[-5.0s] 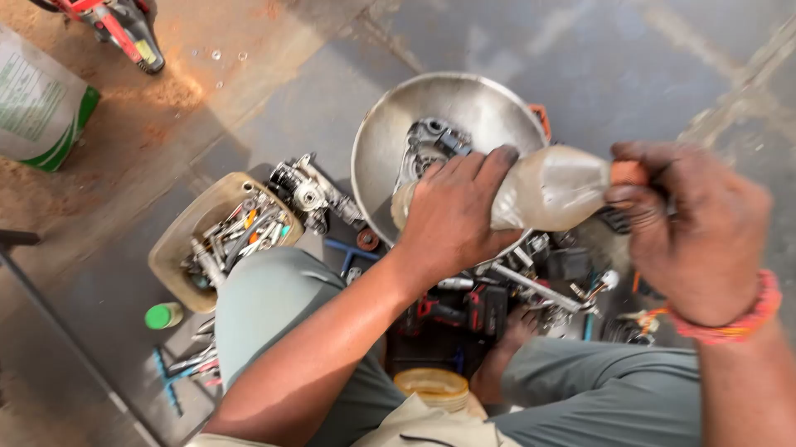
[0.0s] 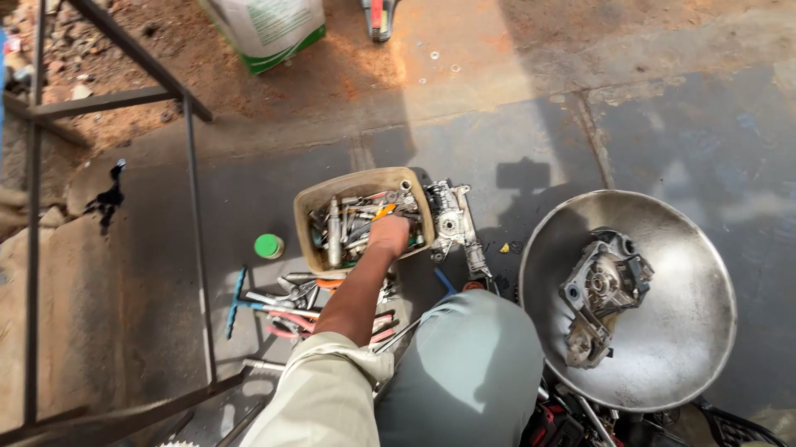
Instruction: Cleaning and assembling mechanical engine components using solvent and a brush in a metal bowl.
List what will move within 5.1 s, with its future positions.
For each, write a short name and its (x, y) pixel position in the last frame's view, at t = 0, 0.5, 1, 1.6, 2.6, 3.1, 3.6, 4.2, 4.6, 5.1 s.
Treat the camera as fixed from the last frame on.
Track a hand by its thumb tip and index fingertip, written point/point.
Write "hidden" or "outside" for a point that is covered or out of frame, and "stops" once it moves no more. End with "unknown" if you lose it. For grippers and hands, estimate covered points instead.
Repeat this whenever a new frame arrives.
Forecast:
clear plastic bottle with orange cap: hidden hidden outside outside (751, 438) (739, 421) (724, 413) (699, 404) (707, 404) (735, 399)
small black-handled pointed pick: hidden hidden (477, 180) outside outside outside outside outside outside outside
left hand: (401, 232)/(402, 232) (399, 232)/(397, 236) (498, 184)/(497, 186) outside outside outside outside outside outside outside

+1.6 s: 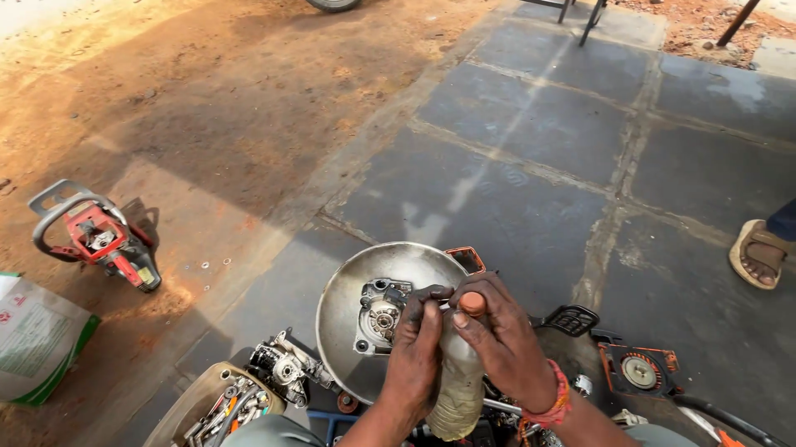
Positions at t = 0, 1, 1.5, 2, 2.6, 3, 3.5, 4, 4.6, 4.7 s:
clear plastic bottle with orange cap: (460, 370) (414, 326) (410, 322) (405, 324) (402, 330) (403, 326) (405, 312) (381, 277) (396, 285) (401, 283)
small black-handled pointed pick: (435, 303) (504, 307) (500, 311) (497, 308) (481, 312) (483, 306) (560, 244) (718, 225) hidden hidden
left hand: (442, 310)/(450, 291) (460, 348)/(440, 290) (456, 349)/(439, 291) (454, 349)/(444, 295) (454, 349)/(448, 298) (454, 345)/(447, 291) (449, 336)/(440, 293) (414, 286)/(382, 249) (392, 256)/(400, 288) (393, 263)/(401, 285)
right hand: (457, 319)/(455, 305) (493, 317)/(487, 304) (482, 322)/(481, 316) (480, 316)/(479, 308) (466, 318)/(467, 312) (482, 309)/(476, 297) (574, 241)/(570, 222) (692, 243)/(705, 231) outside outside

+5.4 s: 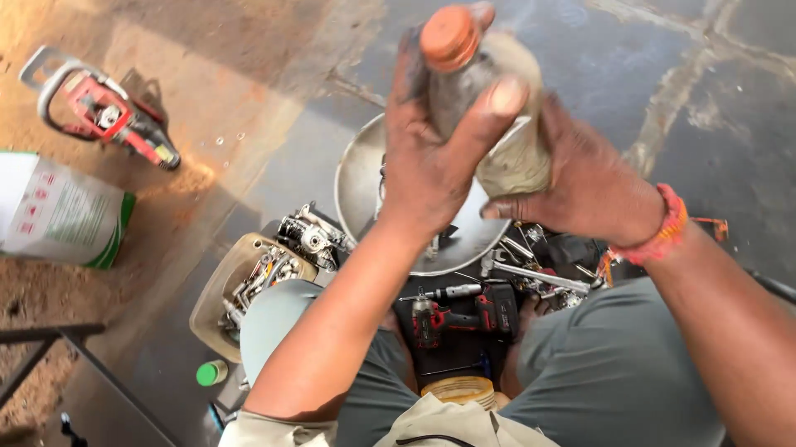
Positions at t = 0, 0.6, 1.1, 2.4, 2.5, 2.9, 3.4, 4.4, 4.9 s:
clear plastic bottle with orange cap: (491, 109) (457, 130) (342, 130) (295, 198) (292, 195) (297, 195) (301, 197) (319, 192) (331, 203)
flat cleaning brush: (436, 188) (436, 188) (436, 188) (399, 165) (393, 159) (393, 166) (394, 156) (398, 135) (409, 131)
left hand: (509, 97)/(470, 39) (456, 150)/(423, 111) (365, 166)/(312, 115) (329, 183)/(324, 171) (330, 183)/(324, 170) (332, 183)/(326, 167) (335, 191)/(326, 170) (350, 178)/(340, 160) (356, 175)/(339, 155)
right hand: (498, 211)/(511, 86) (469, 200)/(476, 119) (452, 189)/(451, 160) (398, 171)/(398, 162) (398, 170)/(396, 160) (413, 179)/(392, 175) (417, 175)/(401, 171) (408, 138)/(401, 127) (410, 147)/(403, 137)

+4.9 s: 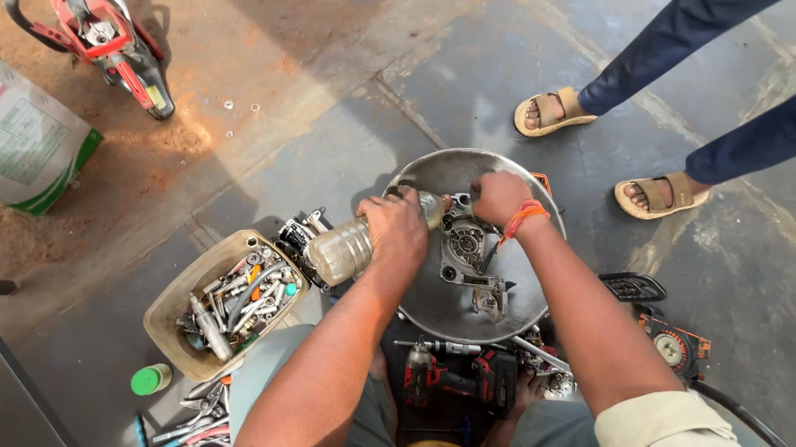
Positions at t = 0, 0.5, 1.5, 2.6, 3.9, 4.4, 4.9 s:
clear plastic bottle with orange cap: (373, 236) (375, 237) (382, 240) (401, 243) (365, 241) stops
flat cleaning brush: (475, 189) (464, 197) (474, 194) (506, 197) (463, 241) (468, 225) (458, 234)
left hand: (410, 216)/(398, 189) (413, 225)/(408, 194) (419, 228)/(415, 196) (439, 235)/(437, 209) (408, 234)/(406, 227) (403, 236)/(398, 227) (405, 239)/(399, 230)
right hand: (466, 202)/(461, 189) (473, 199)/(465, 193) (481, 198)/(473, 192) (508, 213)/(505, 201) (466, 232)/(466, 217) (466, 227)/(467, 217) (461, 236)/(460, 226)

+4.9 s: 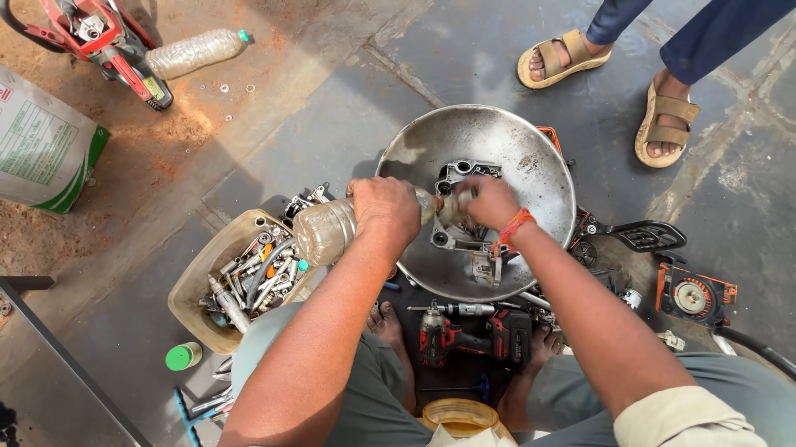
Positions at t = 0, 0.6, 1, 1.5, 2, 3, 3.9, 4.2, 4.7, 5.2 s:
clear plastic bottle with orange cap: (361, 223) (374, 227) (377, 231) (378, 229) (381, 234) (368, 237) (359, 239) (354, 235) (366, 226) (373, 224)
flat cleaning brush: (456, 205) (476, 203) (480, 203) (477, 221) (475, 218) (494, 218) (447, 206) (455, 203) (455, 170) (459, 167)
left hand: (401, 214)/(394, 205) (422, 223)/(416, 215) (424, 229)/(419, 218) (425, 228)/(420, 218) (426, 233)/(421, 223) (410, 238)/(403, 227) (398, 236)/(394, 224) (394, 229)/(388, 217) (405, 215)/(402, 202) (409, 215)/(400, 191)
right hand: (460, 206)/(459, 196) (484, 216)/(475, 208) (478, 218)/(474, 207) (481, 220)/(476, 210) (487, 220)/(475, 214) (487, 236)/(478, 226) (448, 208)/(444, 195) (456, 198)/(450, 187) (466, 167)/(453, 163) (463, 172)/(457, 163)

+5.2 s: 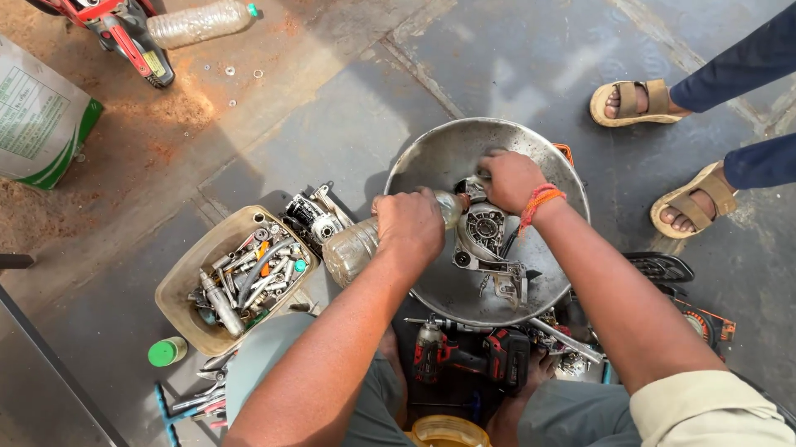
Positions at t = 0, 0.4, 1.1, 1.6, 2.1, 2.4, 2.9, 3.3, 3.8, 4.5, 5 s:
clear plastic bottle with orange cap: (388, 233) (385, 230) (386, 221) (388, 230) (398, 229) (398, 229) (407, 229) (414, 230) (410, 228) (384, 235) (396, 240)
flat cleaning brush: (480, 181) (479, 181) (480, 171) (489, 178) (492, 187) (506, 185) (504, 199) (512, 198) (506, 208) (480, 229) (499, 232)
left hand: (426, 228)/(419, 202) (422, 218)/(411, 190) (426, 213)/(408, 173) (428, 222)/(416, 192) (437, 221)/(429, 196) (441, 215)/(431, 199) (447, 215)/(441, 200) (456, 221)/(453, 209) (452, 224)/(448, 211) (435, 236)/(428, 226) (445, 246)/(441, 231)
right hand: (484, 186)/(478, 176) (488, 191)/(483, 181) (482, 188)/(484, 179) (482, 184)/(482, 173) (499, 190)/(494, 179) (495, 198)/(494, 190) (501, 198)/(502, 191) (516, 200)/(516, 194) (507, 221)/(503, 212) (481, 240)/(482, 228) (515, 244)/(507, 231)

